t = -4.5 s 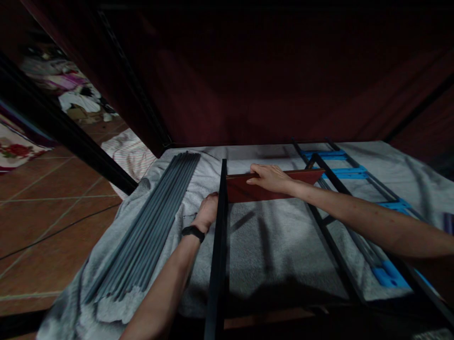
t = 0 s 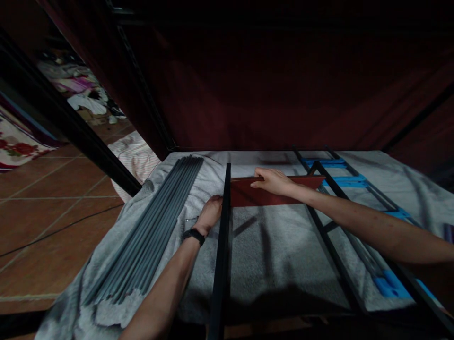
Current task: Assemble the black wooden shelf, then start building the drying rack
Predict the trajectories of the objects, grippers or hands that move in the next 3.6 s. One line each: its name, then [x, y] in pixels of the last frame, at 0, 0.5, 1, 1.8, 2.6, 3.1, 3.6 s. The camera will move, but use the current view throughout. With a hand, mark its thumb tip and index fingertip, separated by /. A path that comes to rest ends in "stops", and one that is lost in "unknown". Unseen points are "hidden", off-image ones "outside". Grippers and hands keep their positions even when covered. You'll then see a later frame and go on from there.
black metal shelf side frame: [223, 253] [223, 253] [222, 250] [223, 251] [239, 229] [246, 226] [256, 226]
right hand: [252, 185]/[257, 181] [251, 185]/[255, 181] [251, 179]/[255, 178] [253, 183]/[256, 183] [346, 174]/[337, 175] [313, 199]/[304, 196] unknown

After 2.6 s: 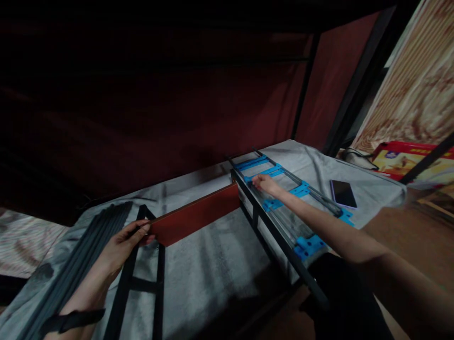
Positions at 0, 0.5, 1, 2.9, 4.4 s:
black metal shelf side frame: [140, 288] [151, 279] [158, 275] hidden [156, 278]
right hand: [253, 176]/[249, 178] [245, 203]/[239, 202] unknown

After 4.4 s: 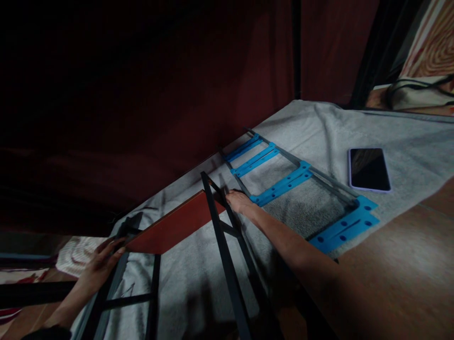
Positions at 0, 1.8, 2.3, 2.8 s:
reddish-brown wooden shelf board: [177, 226] [166, 234] stops
left hand: [124, 249]/[128, 240] [187, 218]/[185, 217] [186, 218]/[187, 215] [187, 217]/[190, 213]

